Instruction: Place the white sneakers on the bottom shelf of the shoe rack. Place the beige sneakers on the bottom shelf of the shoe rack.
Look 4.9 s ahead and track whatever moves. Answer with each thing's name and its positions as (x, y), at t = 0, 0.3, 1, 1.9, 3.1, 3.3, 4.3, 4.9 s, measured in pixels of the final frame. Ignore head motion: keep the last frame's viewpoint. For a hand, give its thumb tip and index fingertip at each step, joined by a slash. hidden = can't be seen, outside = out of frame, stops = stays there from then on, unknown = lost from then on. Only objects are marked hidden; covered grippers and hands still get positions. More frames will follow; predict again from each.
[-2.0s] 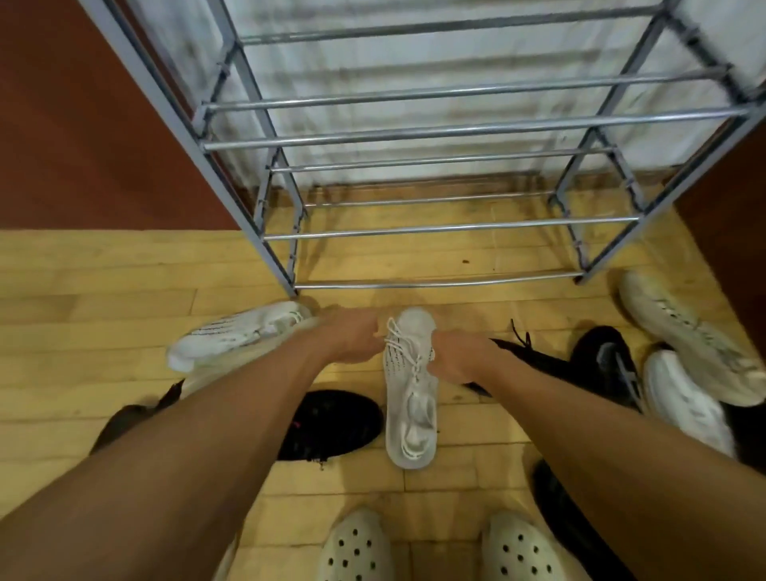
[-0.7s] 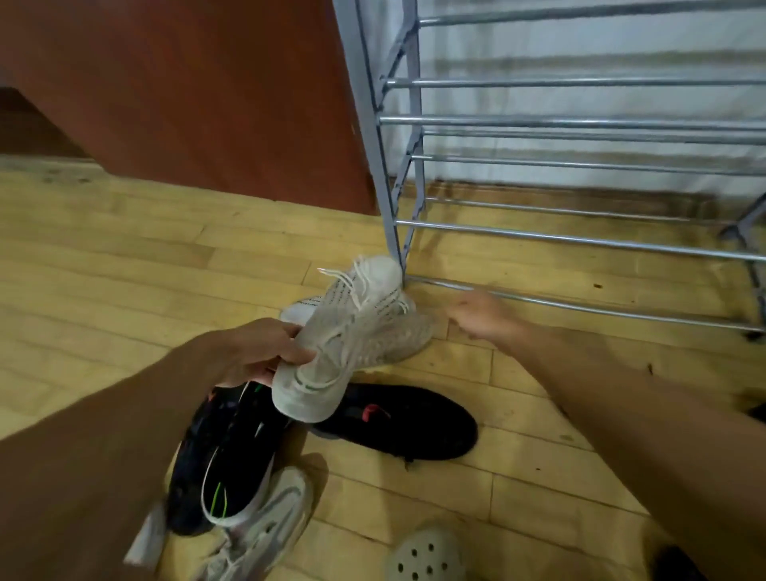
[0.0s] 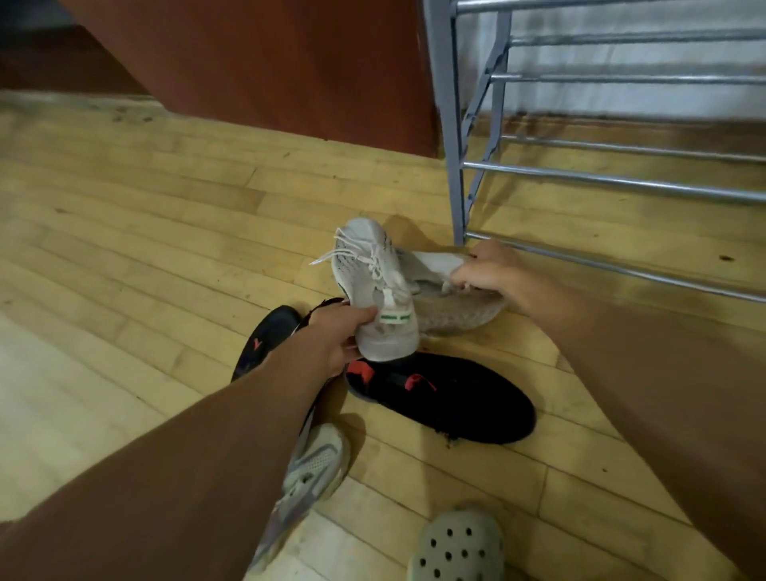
white sneaker with green heel stripe: (375, 287) (417, 319) (506, 403) (555, 228) (532, 191) stops
white sneaker with green heel stripe: (429, 271) (507, 317) (717, 500) (648, 233) (620, 198) stops
beige sneaker: (455, 310) (455, 310) (455, 310) (455, 310) (471, 372) (462, 369) hidden outside
left hand: (380, 313)/(376, 313) (396, 339)/(397, 341) (507, 462)/(486, 453) (541, 260)/(524, 246) (437, 343)/(440, 336) (429, 353)/(443, 346) unknown
right hand: (448, 285)/(464, 283) (537, 304)/(572, 309) outside (662, 289)/(668, 295) (490, 358)/(506, 377) (515, 355)/(512, 355) unknown

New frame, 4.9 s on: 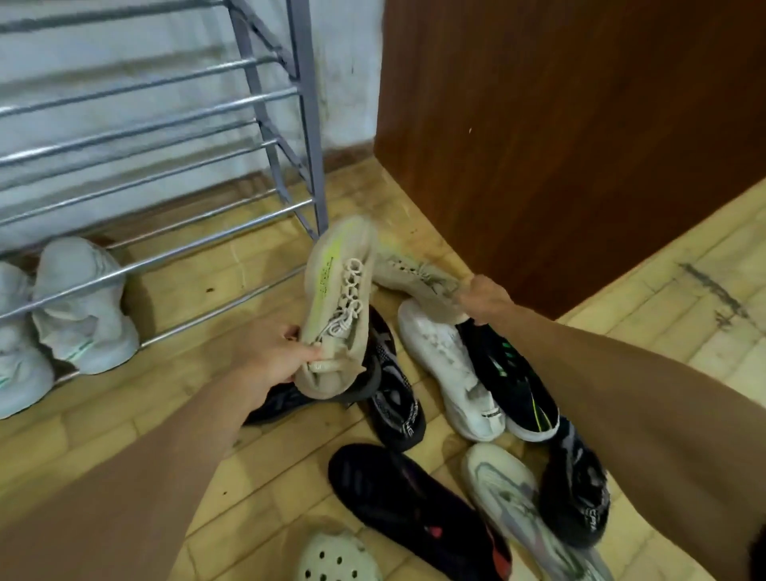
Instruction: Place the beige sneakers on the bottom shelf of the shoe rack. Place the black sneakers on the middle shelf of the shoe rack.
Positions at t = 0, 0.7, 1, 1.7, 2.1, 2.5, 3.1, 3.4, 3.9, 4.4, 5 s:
beige sneaker: (336, 307) (277, 334) (255, 332) (216, 252) (222, 258) (217, 247) stops
beige sneaker: (416, 281) (430, 306) (377, 328) (271, 239) (265, 239) (252, 230) stops
black sneaker with orange marks: (293, 399) (293, 399) (293, 399) (293, 399) (293, 399) (293, 399) (310, 405) (167, 308) hidden outside outside
left hand: (327, 351)/(318, 342) (276, 375)/(272, 372) (260, 381)/(252, 371) (218, 285)/(217, 281) (219, 285)/(225, 285) (237, 340)/(240, 349) (196, 402)/(214, 398) (12, 398)/(37, 406) unknown
right hand: (454, 292)/(471, 287) (440, 343)/(442, 339) (419, 364)/(418, 341) (282, 270)/(295, 250) (281, 268)/(297, 254) (322, 343)/(342, 351) (355, 411)/(366, 373) (268, 343)/(273, 309) unknown

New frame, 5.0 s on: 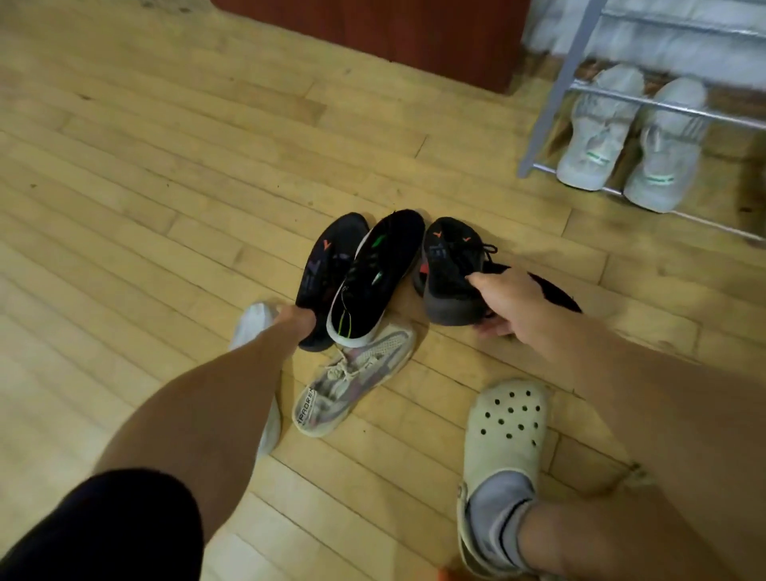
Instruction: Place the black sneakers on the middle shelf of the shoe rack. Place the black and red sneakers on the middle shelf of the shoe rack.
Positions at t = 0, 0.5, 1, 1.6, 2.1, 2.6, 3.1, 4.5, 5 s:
black sneaker with orange marks: (454, 271) (456, 283) (493, 238) outside outside (765, 53) outside stops
black sneaker with orange marks: (327, 276) (329, 281) (309, 243) (629, 157) (732, 24) (693, 26) (684, 29) stops
black and red sneaker: (545, 291) (545, 291) (545, 291) (545, 291) (545, 291) (545, 291) (545, 291) (489, 302) outside
left hand: (304, 312)/(286, 314) (313, 331)/(312, 334) (293, 295)/(283, 289) (550, 203)/(532, 206) (669, 92)/(662, 90) (657, 60)/(649, 71) (658, 59)/(615, 69) (461, 284)/(442, 277) outside
right hand: (461, 279)/(472, 289) (458, 322)/(474, 318) (542, 274)/(561, 273) outside outside outside/(760, 100) outside/(751, 74) (630, 272)/(632, 284) outside

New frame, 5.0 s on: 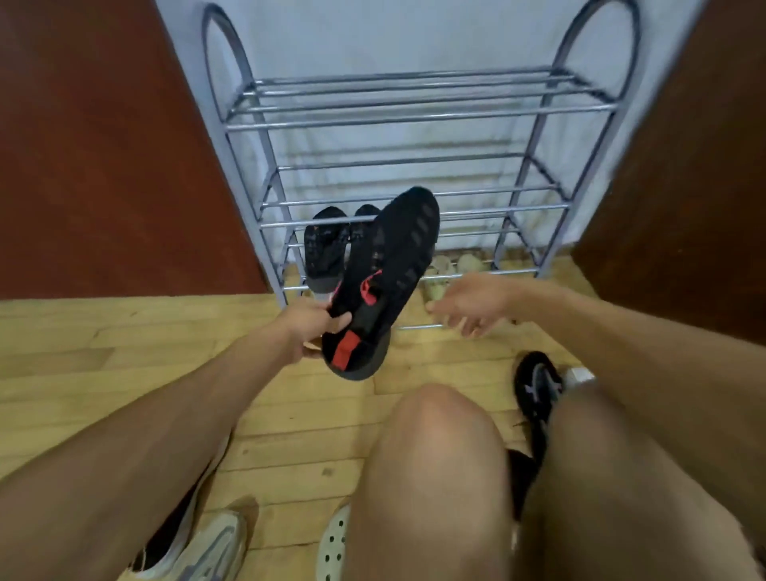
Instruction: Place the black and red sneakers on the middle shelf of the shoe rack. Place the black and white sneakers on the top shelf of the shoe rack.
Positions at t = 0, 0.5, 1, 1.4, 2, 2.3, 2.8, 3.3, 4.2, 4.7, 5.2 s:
black and red sneaker: (382, 281) (641, 268) (606, 355) (540, 363) (508, 372) (499, 372) (473, 311) (453, 253) (450, 235) stops
black and red sneaker: (519, 479) (519, 479) (519, 479) (544, 522) (546, 533) (569, 501) (554, 343) (500, 253) (489, 235) stops
black and white mesh sneaker: (537, 393) (537, 393) (537, 393) (537, 393) (537, 393) (537, 393) (537, 393) (537, 393) (537, 393) (547, 412) (540, 416)
left hand: (353, 323)/(352, 321) (612, 328)/(605, 315) (587, 412)/(586, 398) (535, 417)/(519, 398) (507, 425)/(492, 408) (506, 424)/(489, 407) (478, 357)/(465, 346) (455, 274)/(450, 273) (512, 286)/(478, 283) (529, 400)/(524, 399) (527, 386)/(529, 388)
right hand: (426, 307)/(440, 319) (669, 319)/(648, 314) (660, 511)/(661, 521) outside/(612, 564) outside (648, 565)/(649, 552) (601, 396)/(595, 392) (518, 274)/(523, 277) (565, 318)/(583, 283) (561, 448)/(586, 430) (548, 451)/(558, 451)

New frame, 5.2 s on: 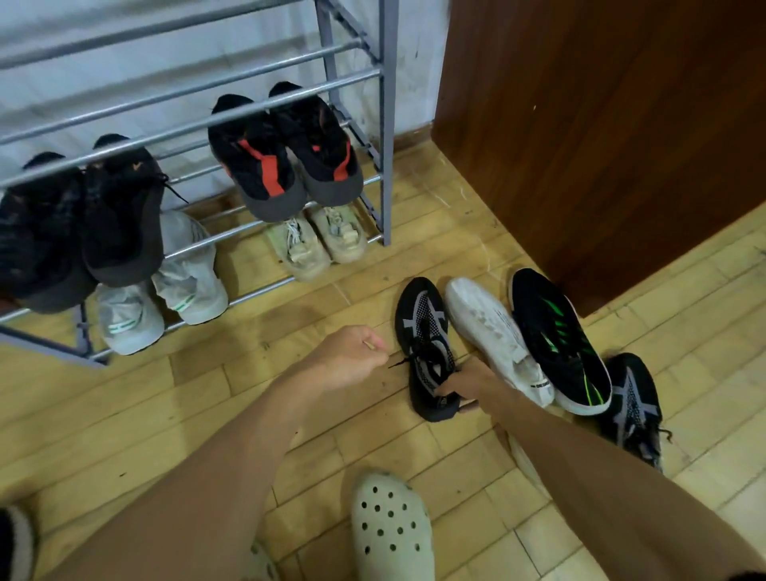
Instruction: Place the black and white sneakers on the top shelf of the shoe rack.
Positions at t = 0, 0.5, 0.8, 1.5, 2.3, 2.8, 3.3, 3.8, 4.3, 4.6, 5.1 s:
black and white mesh sneaker: (427, 347) (384, 257) (120, 94) outside outside outside (562, 184) (529, 336) (496, 346) (461, 355) (269, 215)
black and white mesh sneaker: (632, 407) (632, 407) (632, 407) (632, 407) (632, 407) (632, 407) (632, 407) (628, 434) (664, 457) (639, 394) (423, 236)
left hand: (385, 353)/(391, 349) (355, 297)/(328, 277) (92, 244)/(102, 214) outside outside outside (542, 310)/(516, 265) (527, 418)/(527, 390) (522, 430)/(503, 403) (507, 434)/(470, 409) (277, 316)/(258, 275)
right hand: (437, 393)/(450, 383) (386, 337)/(387, 316) (182, 307)/(192, 218) outside outside outside/(33, 426) (729, 320)/(689, 315) (647, 474)/(650, 486) (688, 507)/(711, 511) (740, 493)/(717, 444) (490, 308)/(479, 282)

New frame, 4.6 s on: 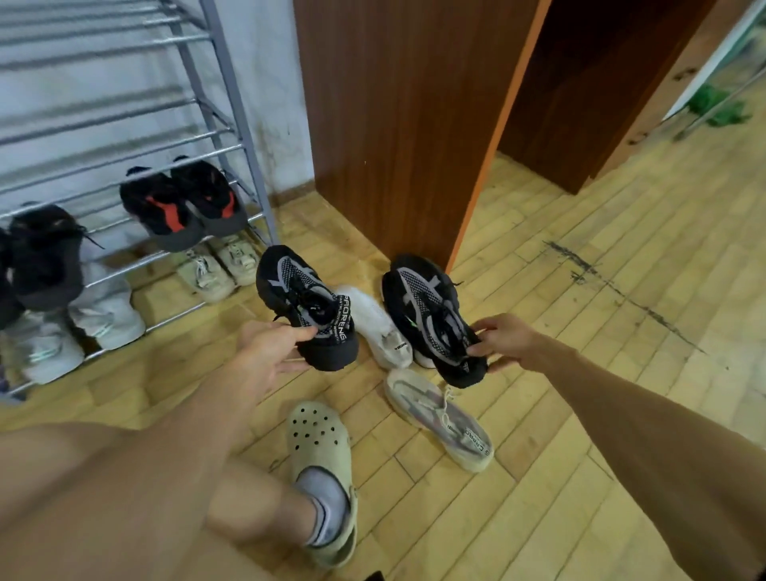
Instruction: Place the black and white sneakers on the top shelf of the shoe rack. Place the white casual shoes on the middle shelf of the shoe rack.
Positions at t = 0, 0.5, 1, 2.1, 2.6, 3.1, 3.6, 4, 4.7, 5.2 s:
black and white mesh sneaker: (306, 307) (159, 225) (120, 154) (121, 130) stops
black and white mesh sneaker: (436, 323) (274, 237) (189, 137) (186, 125) stops
white casual shoe: (377, 327) (377, 327) (377, 327) (377, 327) (377, 327) (377, 327) (378, 335) (360, 320) (83, 135) outside
left hand: (321, 332)/(306, 329) (164, 264)/(153, 249) (118, 165)/(97, 156) (118, 110)/(123, 112) (294, 202)/(304, 209) (322, 308)/(327, 314) (309, 322)/(322, 326) (284, 330)/(300, 334) (51, 192)/(46, 182) outside
right hand: (470, 354)/(466, 335) (304, 265)/(296, 251) (202, 145)/(206, 140) (198, 123)/(208, 121) (337, 234)/(334, 226) (395, 346)/(407, 355) (389, 351)/(434, 353) (352, 343)/(359, 344) (95, 228)/(109, 194) outside

